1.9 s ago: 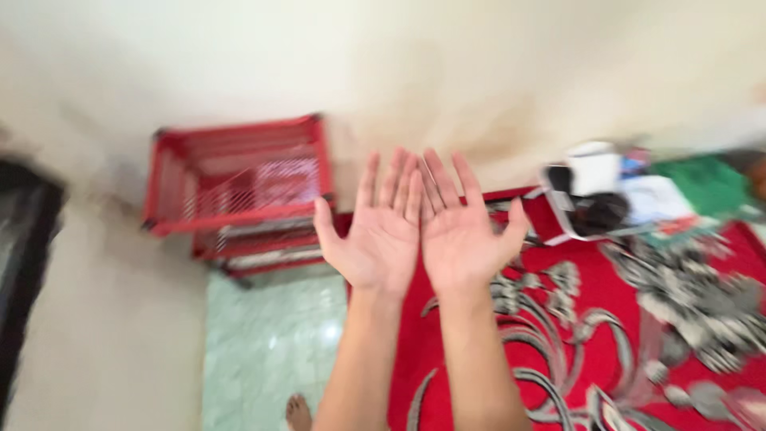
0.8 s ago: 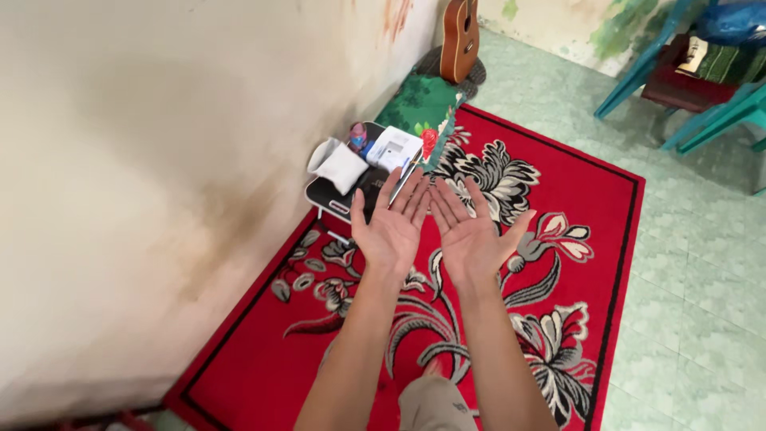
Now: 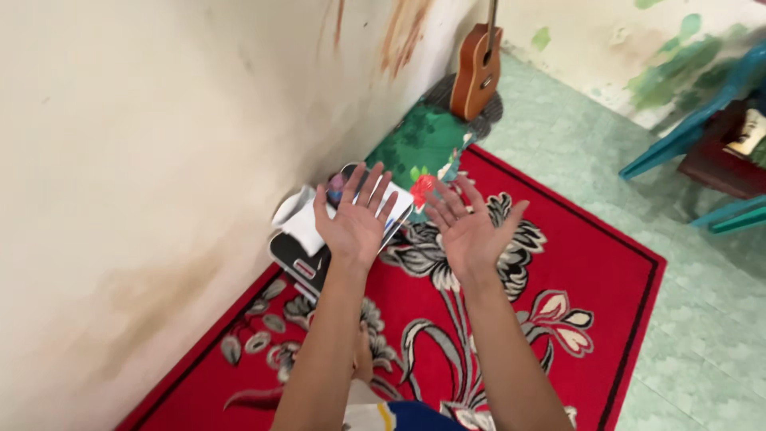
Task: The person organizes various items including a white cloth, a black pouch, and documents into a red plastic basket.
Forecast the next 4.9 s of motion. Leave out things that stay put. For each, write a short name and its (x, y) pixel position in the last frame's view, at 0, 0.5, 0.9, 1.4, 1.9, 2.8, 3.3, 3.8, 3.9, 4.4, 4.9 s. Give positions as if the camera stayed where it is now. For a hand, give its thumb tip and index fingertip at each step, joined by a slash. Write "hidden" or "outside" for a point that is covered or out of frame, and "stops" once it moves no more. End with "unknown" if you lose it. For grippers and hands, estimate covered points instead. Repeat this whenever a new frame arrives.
white fabric bag: (300, 218) (300, 218) (300, 218) (300, 218) (300, 218) (300, 218) (355, 153) (355, 156) (354, 156) (324, 153) (260, 160)
left hand: (319, 186)/(363, 166) (388, 92)/(424, 80) (373, 68)/(399, 55) (369, 41)/(388, 32) (398, 7)/outside (345, 26)/(349, 20) (345, 91)/(330, 90) (331, 91)/(328, 88) (331, 95)/(331, 93) (312, 59)/(308, 53) outside
right hand: (529, 202)/(457, 176) (560, 81)/(490, 84) (526, 28)/(465, 44) outside/(437, 15) outside outside (362, 82)/(354, 76) (355, 86)/(359, 84) (356, 86)/(359, 85) (325, 61)/(331, 60) (270, 35)/(263, 30)

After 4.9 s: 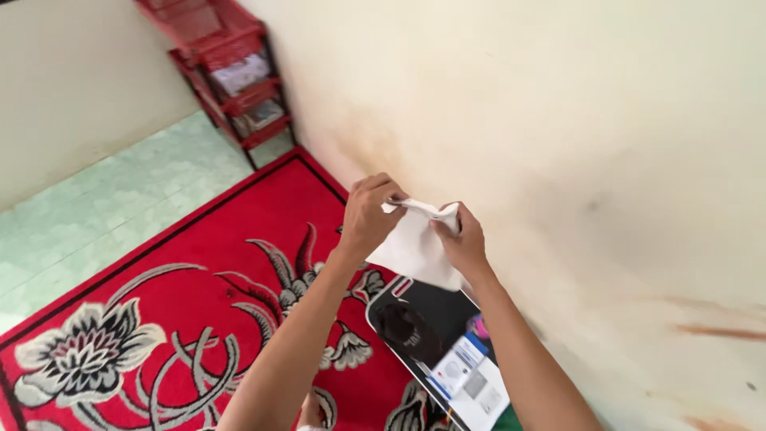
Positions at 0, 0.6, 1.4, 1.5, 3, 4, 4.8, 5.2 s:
white fabric bag: (416, 242) (268, 174) (153, 72) (153, 59) (199, 57) (166, 35) stops
small black clip-like piece: hidden hidden hidden hidden hidden (50, 124) (50, 124) (69, 133)
left hand: (403, 206)/(401, 198) (157, 129)/(201, 135) outside/(71, 22) outside/(78, 22) (159, 31)/(159, 26) outside/(33, 11) (33, 130)/(61, 140) (63, 137)/(83, 144)
right hand: (435, 225)/(440, 217) (265, 148)/(266, 140) (118, 23)/(107, 16) (116, 4)/outside (176, 36)/(189, 26) outside (65, 99)/(74, 121) (72, 116)/(76, 137)

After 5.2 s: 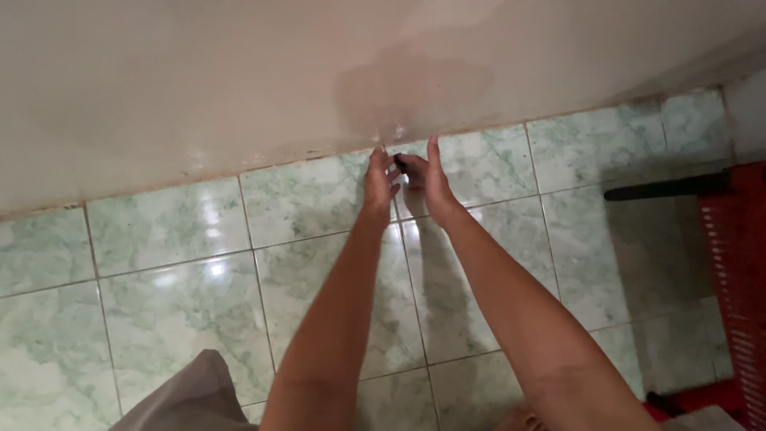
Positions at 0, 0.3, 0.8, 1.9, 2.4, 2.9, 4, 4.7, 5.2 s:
small black clip-like piece: (400, 163) (428, 162) outside hidden hidden hidden hidden hidden hidden
left hand: (375, 148)/(386, 150) (393, 156)/(410, 155) (639, 268)/(686, 266) outside unknown
right hand: (432, 137)/(396, 156) (484, 150)/(434, 156) outside unknown

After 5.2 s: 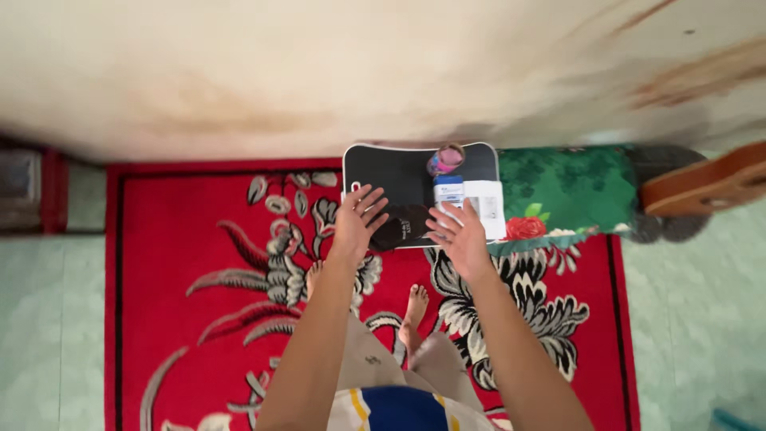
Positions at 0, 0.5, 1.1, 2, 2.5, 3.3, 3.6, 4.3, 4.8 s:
black drawstring pouch: (397, 227) (397, 227) (422, 184) (418, 188) (415, 191) (405, 183) (384, 148) (178, 213) outside
left hand: (354, 193)/(368, 186) (387, 191)/(387, 189) (410, 188)/(388, 174) (404, 184)/(379, 163) (405, 180)/(387, 174) (390, 173)/(383, 171) (350, 147)/(356, 149) (108, 274)/(132, 268) outside
right hand: (471, 202)/(443, 203) (464, 177)/(452, 183) (448, 174)/(460, 161) (429, 197)/(453, 161) (436, 183)/(448, 171) (432, 161)/(440, 150) (419, 120)/(423, 113) (171, 181)/(183, 155) outside

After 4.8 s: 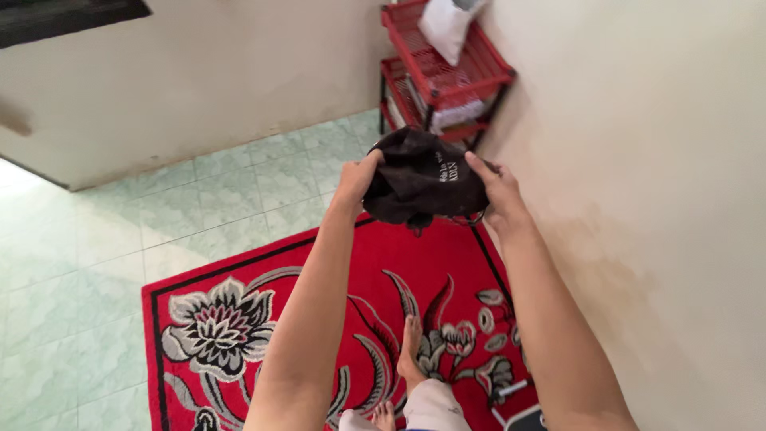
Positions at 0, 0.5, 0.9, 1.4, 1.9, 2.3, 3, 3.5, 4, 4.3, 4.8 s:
black drawstring pouch: (421, 177) (387, 61) outside outside outside outside (388, 19) (382, 21) (382, 24) outside outside
left hand: (380, 157)/(385, 170) (350, 51)/(358, 69) outside outside outside (381, 4)/(384, 14) (389, 38)/(393, 39) (378, 30)/(384, 17) (374, 46)/(389, 20) (385, 32)/(392, 9) outside
right hand: (472, 157)/(478, 159) (433, 47)/(434, 53) outside outside outside (403, 19)/(408, 32) (406, 55)/(414, 65) (399, 70)/(403, 88) (396, 78)/(404, 91) (403, 61)/(411, 75) (410, 21)/(435, 19)

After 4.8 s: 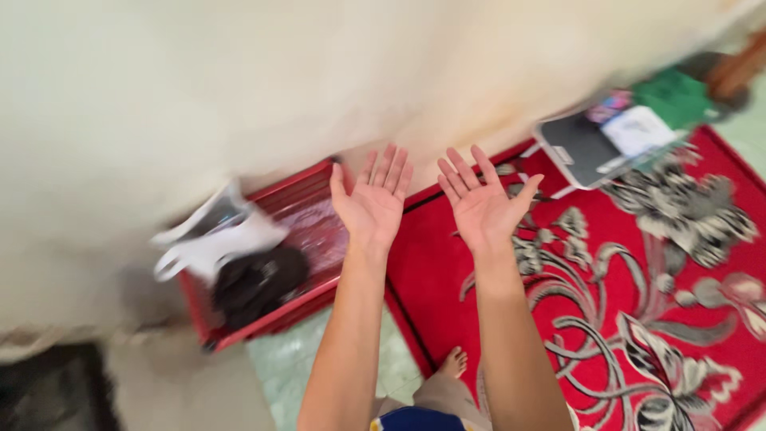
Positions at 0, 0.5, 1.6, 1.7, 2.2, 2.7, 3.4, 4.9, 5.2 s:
pink cartoon-printed cylindrical container: (609, 107) (609, 107) (609, 107) (609, 107) (609, 107) (609, 107) (697, 39) (568, 5) (492, 31)
left hand: (338, 165)/(375, 149) (561, 150)/(620, 141) (670, 60)/(726, 66) (685, 48)/(735, 52) (692, 13)/(717, 20) (699, 73)/(688, 66) (706, 39)/(704, 33) outside outside
right hand: (541, 171)/(471, 147) outside/(671, 170) outside outside outside (752, 48)/(735, 53) (725, 38)/(726, 30) outside outside

